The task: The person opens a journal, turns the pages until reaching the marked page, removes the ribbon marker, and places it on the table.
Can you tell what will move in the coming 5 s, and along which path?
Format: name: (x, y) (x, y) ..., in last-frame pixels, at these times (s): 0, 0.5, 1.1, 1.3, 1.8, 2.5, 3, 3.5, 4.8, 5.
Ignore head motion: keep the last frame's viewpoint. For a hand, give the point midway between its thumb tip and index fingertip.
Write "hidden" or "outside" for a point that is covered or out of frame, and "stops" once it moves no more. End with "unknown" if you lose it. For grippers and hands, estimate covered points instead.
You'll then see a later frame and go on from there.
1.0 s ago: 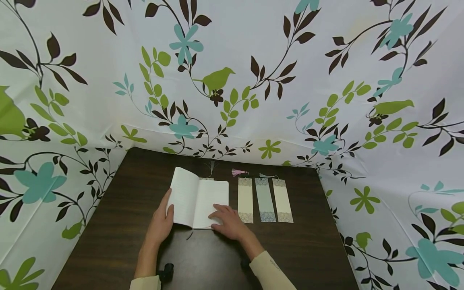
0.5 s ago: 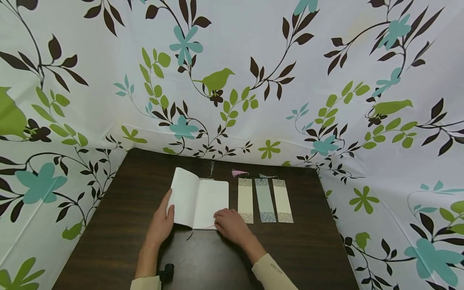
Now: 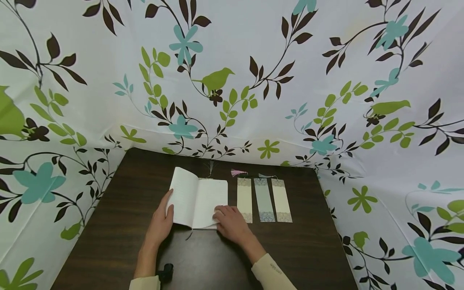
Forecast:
left hand: (168, 199) (172, 204) (174, 206) (173, 208) (173, 206) (172, 209) (173, 208) (166, 199) stops
right hand: (212, 222) (206, 200) (184, 213) (185, 215) (197, 217) (202, 227) (206, 226) (207, 206) (184, 216) (195, 208)

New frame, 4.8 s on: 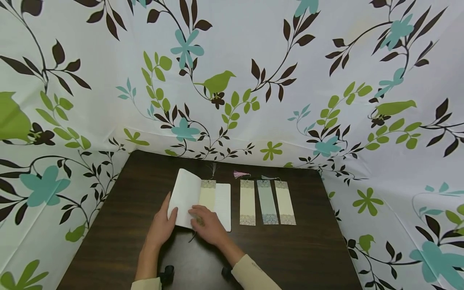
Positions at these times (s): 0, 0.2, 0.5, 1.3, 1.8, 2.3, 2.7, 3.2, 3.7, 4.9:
black journal with white pages: (199, 204) (199, 204) (199, 204) (199, 204) (198, 204) (199, 204) (199, 204) (201, 203) (207, 204) (215, 205)
cream bookmark with gray tassel: (207, 201) (207, 201) (207, 204) (206, 204) (206, 203) (212, 200) (227, 196) (239, 196) (254, 195) (301, 199)
left hand: (168, 202) (168, 202) (169, 202) (169, 201) (168, 201) (168, 201) (169, 201) (176, 201) (189, 200) (218, 219)
right hand: (187, 218) (198, 210) (212, 207) (209, 204) (209, 205) (216, 202) (230, 198) (244, 196) (261, 196) (311, 202)

